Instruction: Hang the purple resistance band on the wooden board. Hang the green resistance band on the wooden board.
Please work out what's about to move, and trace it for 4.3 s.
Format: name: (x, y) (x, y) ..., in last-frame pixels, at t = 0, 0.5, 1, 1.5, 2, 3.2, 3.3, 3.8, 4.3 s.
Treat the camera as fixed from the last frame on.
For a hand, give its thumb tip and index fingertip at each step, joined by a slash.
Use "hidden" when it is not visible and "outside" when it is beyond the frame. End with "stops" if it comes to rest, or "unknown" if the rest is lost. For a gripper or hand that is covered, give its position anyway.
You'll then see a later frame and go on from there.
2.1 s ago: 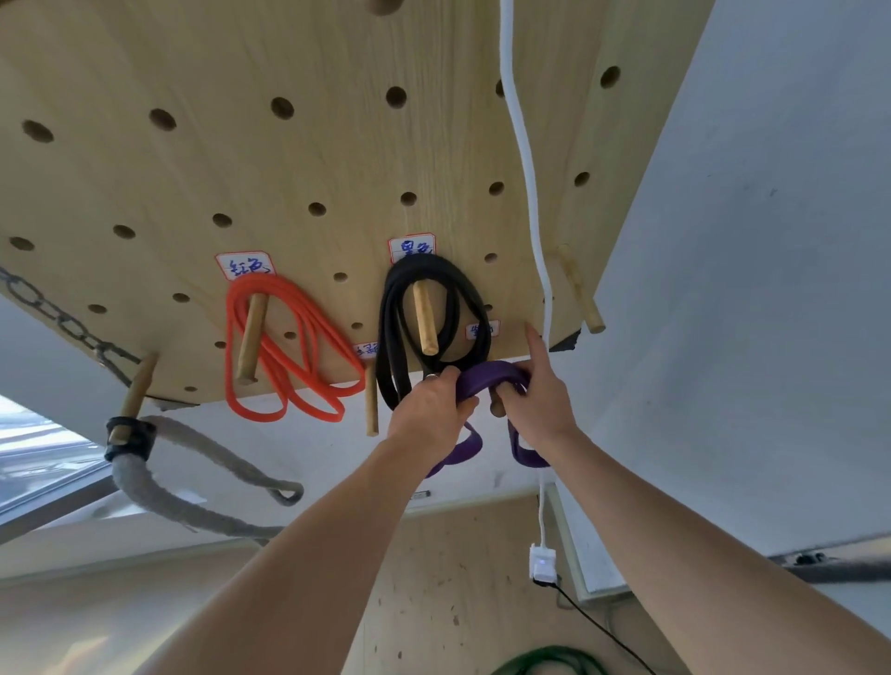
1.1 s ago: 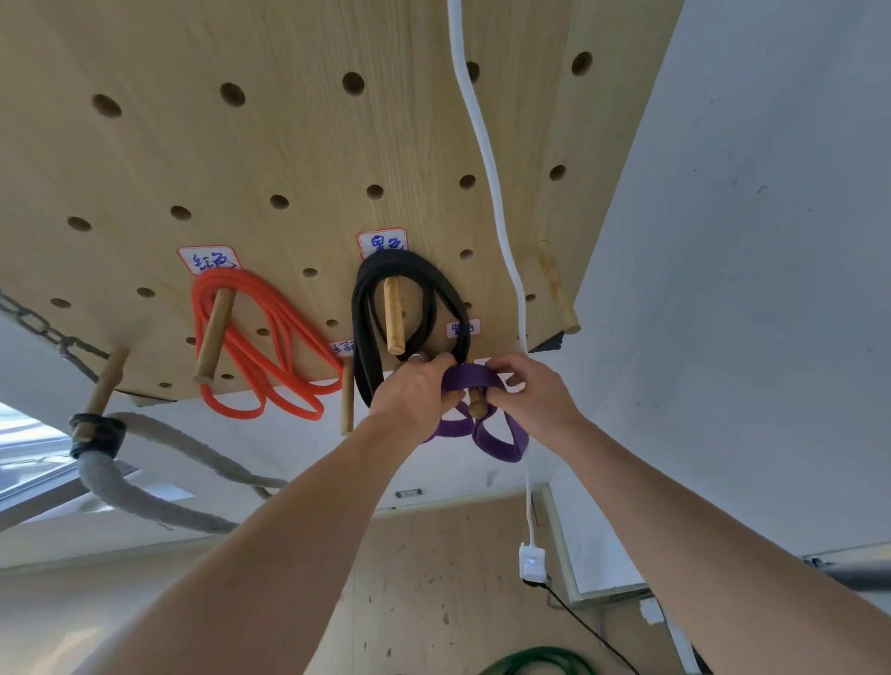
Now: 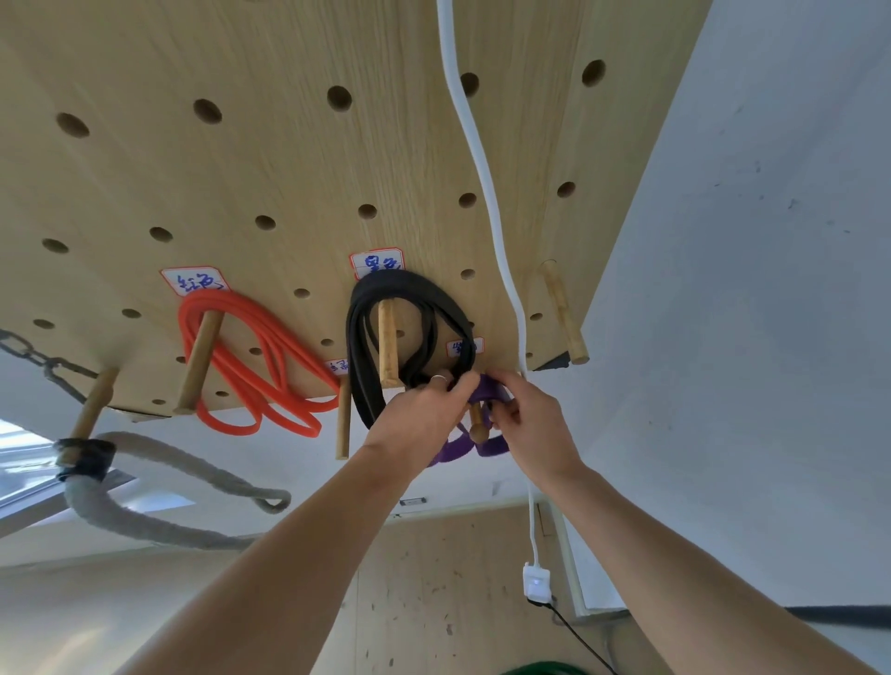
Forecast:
purple resistance band: (484, 388) (484, 389) (462, 396) stops
green resistance band: (546, 668) (546, 668) (546, 668) (546, 668) outside (188, 650) (190, 617) (280, 445) (306, 408)
left hand: (453, 411)/(467, 377) (450, 420)/(465, 374) (433, 617)/(434, 575) outside/(476, 665) outside/(471, 647) (235, 605)/(220, 596) (230, 587)/(220, 570) (305, 454)/(310, 420) (325, 416)/(314, 396)
right hand: (494, 401)/(481, 380) (490, 426)/(485, 390) (489, 614)/(479, 601) outside/(504, 667) (515, 672)/(501, 652) (331, 597)/(332, 554) (318, 571)/(320, 530) (335, 460)/(347, 422) (347, 428)/(357, 394)

